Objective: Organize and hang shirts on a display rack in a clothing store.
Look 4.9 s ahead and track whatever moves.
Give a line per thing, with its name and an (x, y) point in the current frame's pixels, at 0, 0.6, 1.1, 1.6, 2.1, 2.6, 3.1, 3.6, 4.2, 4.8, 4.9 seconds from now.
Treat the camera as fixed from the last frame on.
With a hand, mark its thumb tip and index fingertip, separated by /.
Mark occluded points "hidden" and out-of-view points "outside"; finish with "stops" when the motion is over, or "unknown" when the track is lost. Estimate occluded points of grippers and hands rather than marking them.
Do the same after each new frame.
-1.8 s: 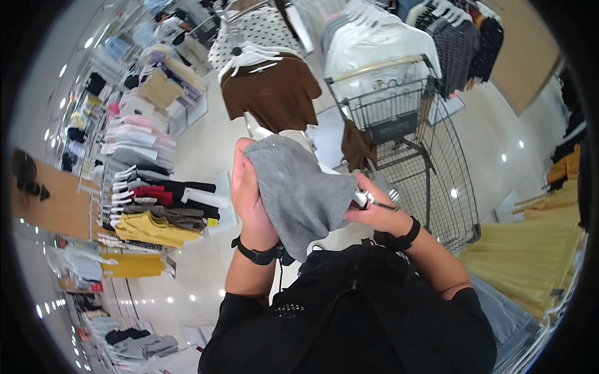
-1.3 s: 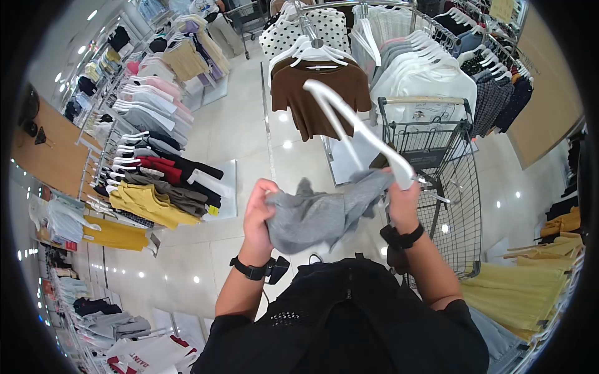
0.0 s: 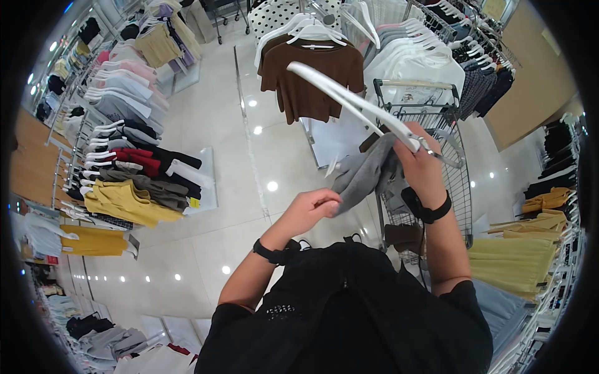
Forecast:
gray short-sleeve shirt: (363, 175) (403, 160) (422, 168) (402, 134) (347, 112) (352, 149) (364, 218) (370, 201) (359, 145) (360, 149) (362, 137)
white clothes hanger: (393, 126) (433, 115) (442, 123) (412, 155) (412, 128) (426, 95) (387, 147) (403, 148) (375, 144) (424, 77) (427, 68)
left hand: (340, 203)/(345, 199) (403, 181)/(391, 162) (404, 139)/(404, 146) (397, 74)/(401, 80) (263, 44)/(271, 42) (258, 83)/(263, 90) (381, 195)/(363, 169) (376, 159)/(372, 140) (345, 94)/(344, 80) (236, 136)/(231, 127) (228, 139)/(224, 129)
right hand: (393, 136)/(393, 130) (437, 133)/(433, 125) (443, 137)/(437, 129) (404, 169)/(407, 154) (404, 138)/(407, 133) (428, 119)/(421, 115) (375, 169)/(377, 168) (396, 167)/(386, 145) (370, 158)/(372, 148) (434, 98)/(425, 87) (435, 90)/(425, 77)

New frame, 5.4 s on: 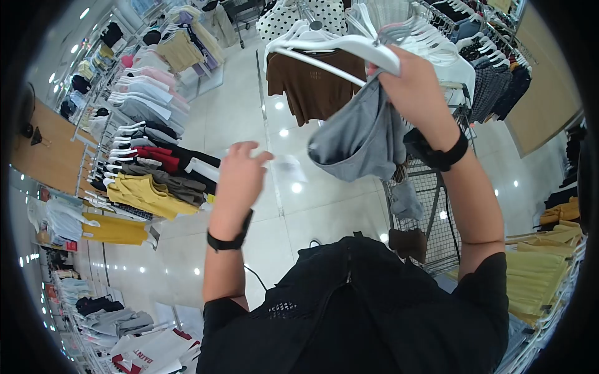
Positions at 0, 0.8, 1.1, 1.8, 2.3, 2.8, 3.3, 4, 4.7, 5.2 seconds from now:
gray short-sleeve shirt: (360, 138) (328, 159) (330, 147) (334, 178) (318, 199) (296, 210) (301, 212) (307, 196) (347, 142) (333, 100)
white clothes hanger: (370, 51) (413, 83) (413, 81) (385, 147) (431, 121) (353, 176) (294, 193) (297, 166) (346, 99) (334, 51)
left hand: (267, 162)/(270, 154) (267, 151)/(280, 141) (236, 140)/(248, 138) (291, 147)/(300, 143) (289, 176)/(290, 174) (218, 205)/(218, 202) (270, 202)/(277, 193) (270, 184)/(271, 180) (324, 116)/(323, 111) (302, 72)/(302, 65)
right hand: (386, 70)/(374, 57) (422, 94)/(423, 84) (426, 93)/(427, 83) (395, 165)/(395, 150) (447, 101)/(428, 113) (374, 150)/(367, 167) (290, 190)/(299, 195) (326, 171)/(332, 159) (373, 119)/(378, 116) (364, 67)/(369, 64)

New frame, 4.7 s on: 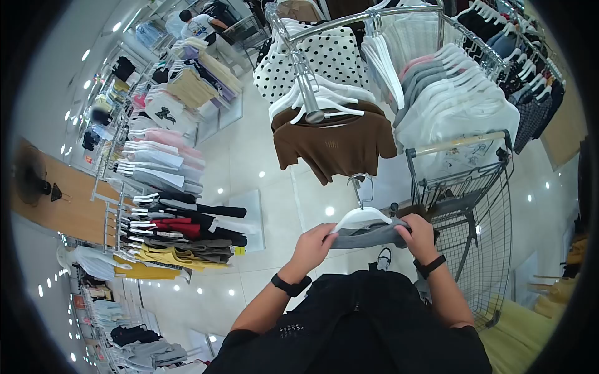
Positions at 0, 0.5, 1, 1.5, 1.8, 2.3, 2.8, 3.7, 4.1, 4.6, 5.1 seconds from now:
gray short-sleeve shirt: (367, 237) (354, 195) (337, 163) (335, 166) (342, 159) (336, 155) stops
white clothes hanger: (363, 215) (349, 146) (327, 128) (321, 127) (317, 119) (319, 114) stops
gray short-sleeve shirt: (431, 280) (431, 280) (431, 280) (431, 280) (431, 280) (431, 280) (427, 274) (418, 255) (419, 268) (398, 259) (360, 257)
left hand: (336, 233)/(336, 224) (308, 171)/(307, 161) (289, 148)/(284, 145) (281, 137)/(281, 134) (296, 136)/(299, 133) (299, 146)/(296, 135) (346, 264)/(347, 263) (432, 265)/(442, 245) (419, 264)/(426, 257) (398, 245)/(403, 241) (345, 234)/(347, 232)
right hand: (396, 226)/(403, 219) (389, 156)/(395, 150) (360, 133)/(363, 125) (378, 164)/(392, 145) (380, 192)/(388, 181) (407, 266)/(407, 262) (435, 272)/(434, 276) (409, 294)/(406, 292) (416, 286)/(427, 263) (405, 266)/(410, 253) (375, 252)/(372, 253)

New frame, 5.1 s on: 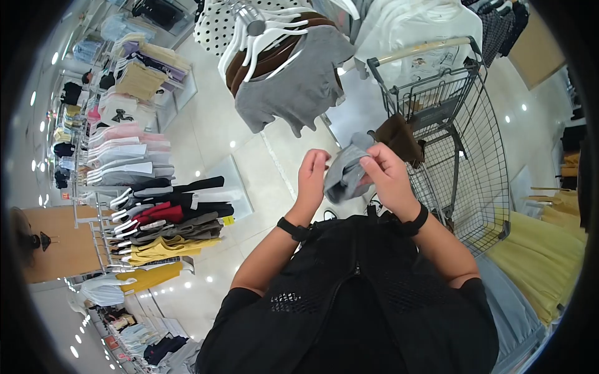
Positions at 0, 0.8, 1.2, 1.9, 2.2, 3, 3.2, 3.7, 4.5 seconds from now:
gray short-sleeve shirt: (348, 171) (229, 203) (250, 207) (353, 226) (378, 240) (359, 210) (329, 211) (274, 226) (293, 203)
left hand: (324, 152)/(326, 151) (217, 170)/(218, 168) (206, 198)/(205, 193) (288, 218)/(293, 216) (309, 217)/(315, 214) (337, 213)/(331, 209) (312, 206)/(306, 207) (263, 215)/(265, 206) (233, 212)/(237, 204)
right hand: (363, 156)/(360, 159) (297, 202)/(299, 182) (284, 238)/(285, 220) (408, 221)/(404, 213) (434, 224)/(429, 219) (386, 181)/(383, 166) (359, 177)/(386, 144) (290, 203)/(289, 189) (378, 171)/(372, 165)

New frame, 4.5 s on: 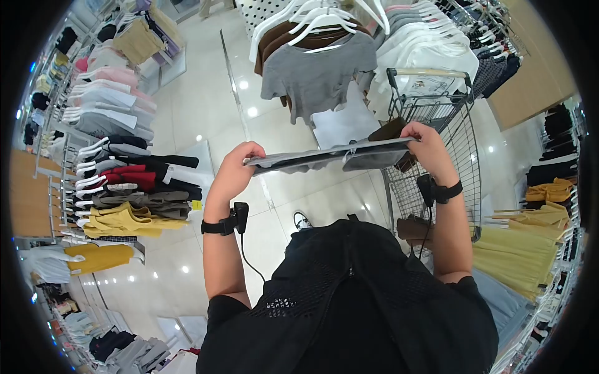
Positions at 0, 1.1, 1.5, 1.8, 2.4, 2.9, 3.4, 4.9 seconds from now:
gray short-sleeve shirt: (335, 157) (422, 165) (397, 149) (335, 178) (321, 198) (371, 186) (399, 171) (302, 140)
left hand: (254, 166)/(262, 156) (357, 140)/(359, 139) (337, 159)/(331, 164) (311, 179)/(306, 185) (302, 185)/(297, 192) (355, 172)/(349, 177) (393, 175)/(386, 181) (313, 141)/(311, 151)
right hand: (411, 142)/(406, 136) (477, 142)/(472, 138) (450, 134)/(446, 128) (383, 169)/(380, 166) (361, 205)/(361, 206) (399, 192)/(401, 192) (408, 140)/(413, 127) (412, 61)/(411, 65)

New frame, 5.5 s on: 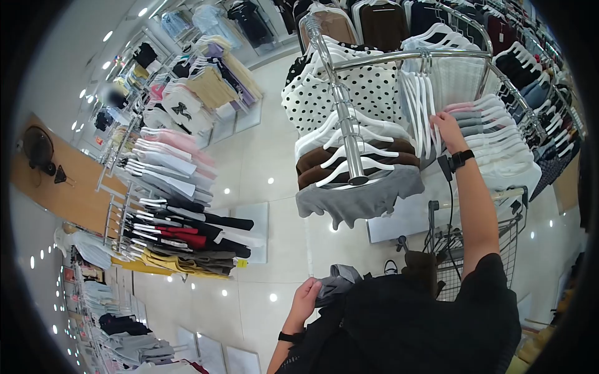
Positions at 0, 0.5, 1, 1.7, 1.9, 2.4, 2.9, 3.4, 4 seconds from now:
gray short-sleeve shirt: (337, 282) (335, 265) (336, 243) (338, 250) (341, 244) (368, 231) (367, 233) (359, 211) (363, 221)
white clothes hanger: (431, 105) (492, 112) (485, 202) (380, 225) (392, 225) (367, 208) (357, 188) (361, 191) (362, 192)
left hand: (319, 281)/(321, 287) (317, 255)/(319, 261) (330, 236)/(332, 239) (286, 227)/(293, 233) (278, 225)/(282, 230) (345, 220)/(341, 213) (340, 211)/(338, 209) (342, 197)/(344, 188) (327, 206)/(322, 193)
right hand: (431, 113)/(429, 117) (486, 157)/(487, 161) (506, 196)/(478, 206) (407, 205)/(391, 220) (418, 206)/(409, 220) (362, 209)/(372, 210) (356, 181)/(358, 168) (385, 196)/(384, 181) (409, 198)/(410, 185)

